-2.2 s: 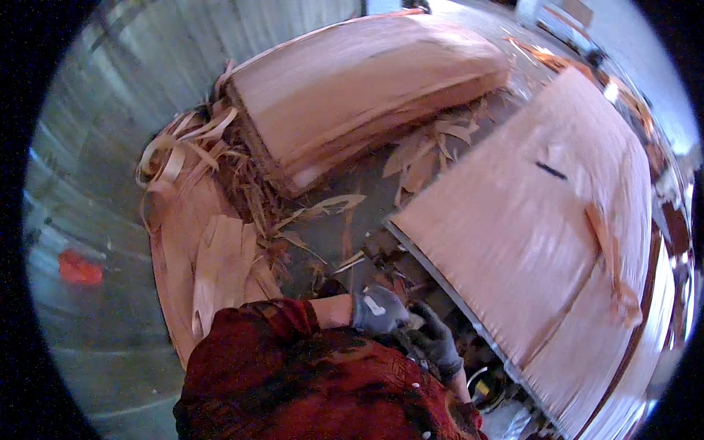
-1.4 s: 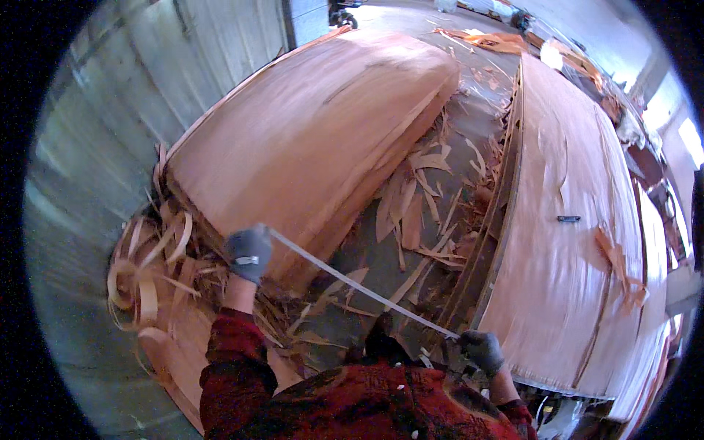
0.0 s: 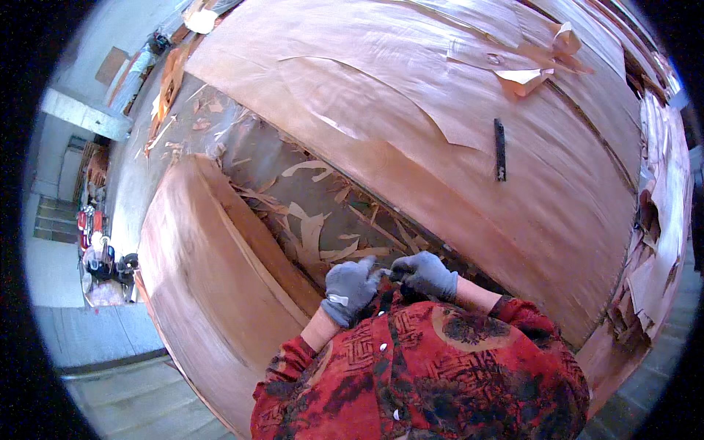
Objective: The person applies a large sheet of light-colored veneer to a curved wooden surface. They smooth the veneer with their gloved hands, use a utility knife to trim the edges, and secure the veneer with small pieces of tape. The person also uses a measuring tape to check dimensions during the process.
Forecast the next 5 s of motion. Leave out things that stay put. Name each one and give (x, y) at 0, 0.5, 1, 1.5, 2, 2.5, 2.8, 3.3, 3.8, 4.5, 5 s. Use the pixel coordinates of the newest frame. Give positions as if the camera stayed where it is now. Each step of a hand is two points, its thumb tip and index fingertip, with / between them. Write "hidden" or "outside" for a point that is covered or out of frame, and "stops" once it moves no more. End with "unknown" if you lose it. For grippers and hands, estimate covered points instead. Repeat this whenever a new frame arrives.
white perforated tape strip: (384, 272) (416, 206) (436, 193) (437, 199) (438, 212) (379, 142) (320, 114) (312, 96) (316, 91) (323, 108) (297, 87)
left hand: (382, 272)/(373, 260) (383, 168)/(384, 123) (404, 164)/(420, 133) (429, 155)/(445, 132) (380, 126)/(372, 97) (282, 87)/(262, 77) (293, 86)/(280, 76) (281, 71)/(252, 61) (289, 77)/(273, 59) stops
right hand: (392, 278)/(396, 274) (422, 198)/(423, 203) (449, 175)/(442, 178) (450, 157)/(443, 164) (457, 159)/(451, 167) (398, 119)/(394, 131) (333, 83)/(331, 94) (322, 69)/(321, 75) (320, 75)/(324, 75) (333, 91)/(335, 93) (298, 68)/(302, 70)

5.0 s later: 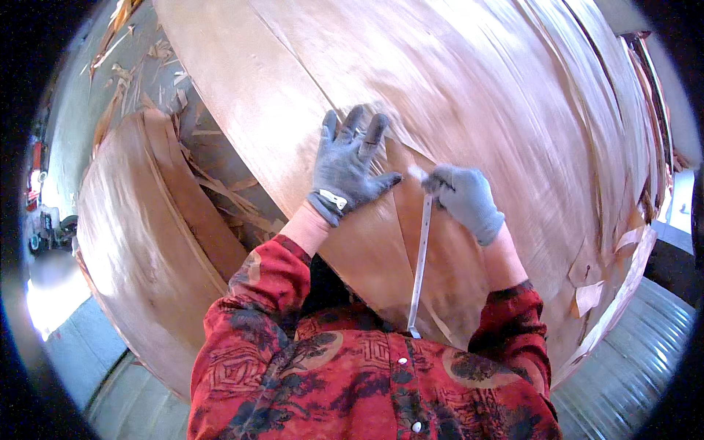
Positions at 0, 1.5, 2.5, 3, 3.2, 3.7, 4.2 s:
white perforated tape strip: (422, 251) (427, 239) (454, 352) (427, 288) (426, 290) (433, 292) (426, 287)
left hand: (396, 174)/(385, 112) (414, 104)/(411, 75) (479, 265)/(522, 246) (484, 269)/(521, 262) (479, 265)/(511, 266) (477, 270)/(500, 268) (480, 274)/(507, 272)
right hand: (428, 181)/(429, 184) (426, 139)/(425, 141) (510, 340)/(501, 337) (501, 261)/(486, 268) (498, 266)/(489, 271) (504, 282)/(492, 286) (500, 273)/(495, 278)

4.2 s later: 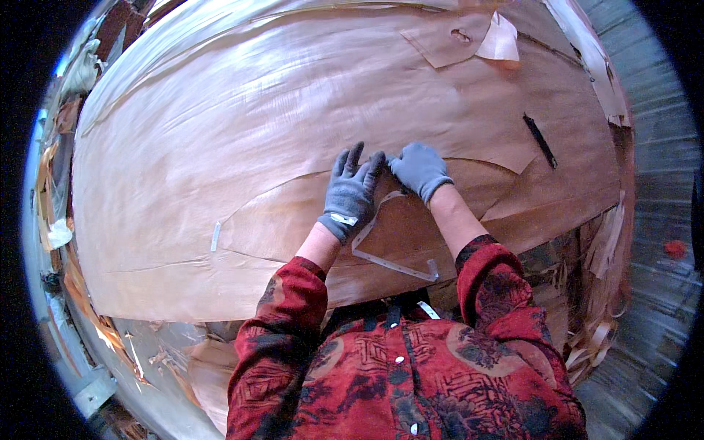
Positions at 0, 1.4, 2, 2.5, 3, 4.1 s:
white perforated tape strip: (356, 247) (549, 239) (537, 247) (514, 267) (505, 280) (557, 270)
left hand: (375, 186)/(384, 156) (516, 258)/(529, 196) (492, 269)/(493, 200) (496, 233)/(496, 178) (437, 287)/(457, 262) (484, 187)/(489, 156)
right hand: (390, 160)/(403, 163) (586, 263)/(579, 244) (606, 247)/(609, 241) (607, 258)/(607, 249) (600, 261)/(597, 255) (637, 267)/(637, 261)

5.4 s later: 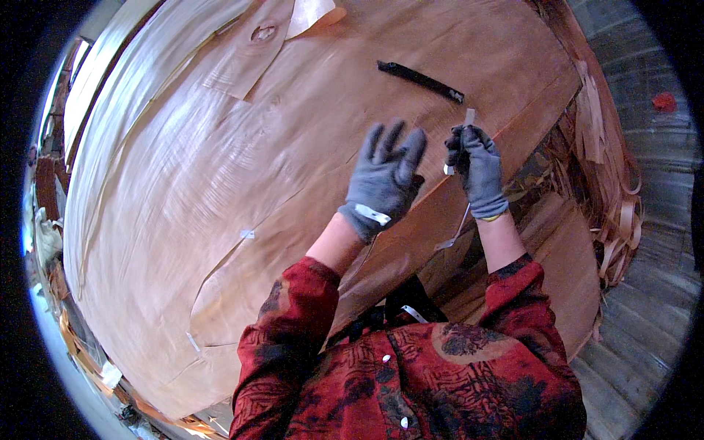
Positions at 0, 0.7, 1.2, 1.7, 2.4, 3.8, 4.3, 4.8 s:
white perforated tape strip: (465, 214) (512, 189) (474, 169) (476, 165) (438, 175) (441, 249) (452, 241) (456, 249)
left hand: (417, 181)/(421, 135) (415, 186)/(424, 152) (379, 196)/(354, 147) (386, 188)/(386, 147) (411, 175)/(415, 154) (343, 286)/(342, 262) (374, 269)/(378, 244) (374, 268)/(379, 243)
right hand: (468, 127)/(457, 130) (609, 198)/(602, 195) (409, 160)/(406, 167) (399, 149)/(420, 164) (434, 196)/(435, 194) (370, 245)/(385, 254) (387, 249)/(399, 248) (474, 255)/(470, 246)

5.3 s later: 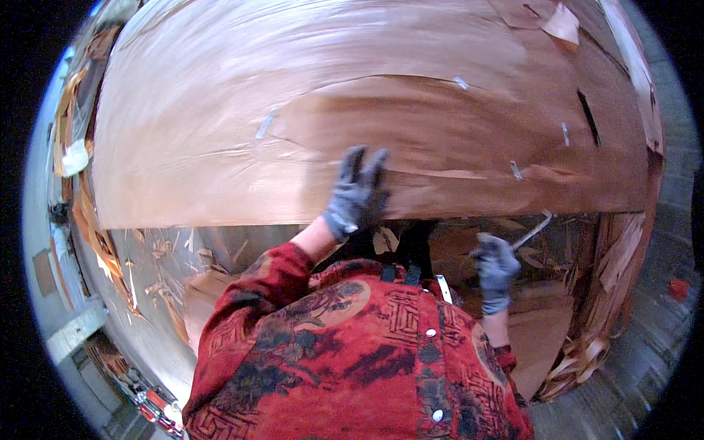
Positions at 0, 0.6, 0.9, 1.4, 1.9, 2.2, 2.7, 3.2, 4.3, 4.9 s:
white perforated tape strip: (530, 233) (333, 156) (334, 156) (456, 193) (452, 173) (454, 176) (485, 193) (585, 243) (598, 294) (636, 270)
black utility knife: (588, 118) (588, 118) (588, 118) (588, 118) (588, 118) (588, 118) (588, 118) (588, 118) (573, 117) (603, 142)
left hand: (385, 193)/(385, 161) (329, 196)/(313, 165) (332, 186)/(327, 154) (354, 123)/(329, 93) (405, 172)/(407, 138) (433, 200)/(453, 176) (433, 195)/(452, 177) (419, 196)/(442, 178) (575, 135)/(586, 125) (608, 140)/(609, 137)
right hand: (488, 250)/(486, 237) (336, 157)/(355, 155) (338, 156)/(368, 150) (356, 163)/(369, 166) (455, 177)/(449, 187) (454, 176)/(460, 187) (487, 200)/(485, 209) (621, 251)/(616, 251) (610, 317)/(613, 312) (643, 275)/(641, 272)

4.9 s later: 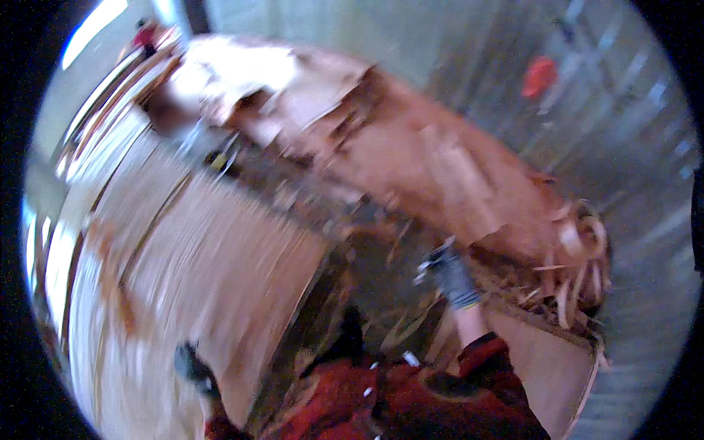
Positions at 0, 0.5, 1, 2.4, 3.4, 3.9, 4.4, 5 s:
white perforated tape strip: (425, 271) (455, 230) (393, 147) (200, 119) (161, 148) hidden hidden hidden
black utility knife: (192, 354) hidden hidden (266, 280) (207, 238) (206, 231) (210, 230) hidden
left hand: (190, 346)/(188, 345) (238, 248)/(240, 244) (249, 199)/(247, 196) (275, 281)/(261, 284) (212, 245)/(209, 251) (209, 237)/(206, 243) (209, 237)/(209, 244) (166, 156)/(162, 162)
right hand: (447, 246)/(436, 253) (469, 213)/(462, 216) (392, 138)/(391, 148) (192, 106)/(192, 112) (159, 148)/(159, 148) (134, 180)/(123, 184) (180, 182)/(173, 192) (179, 133)/(177, 140)

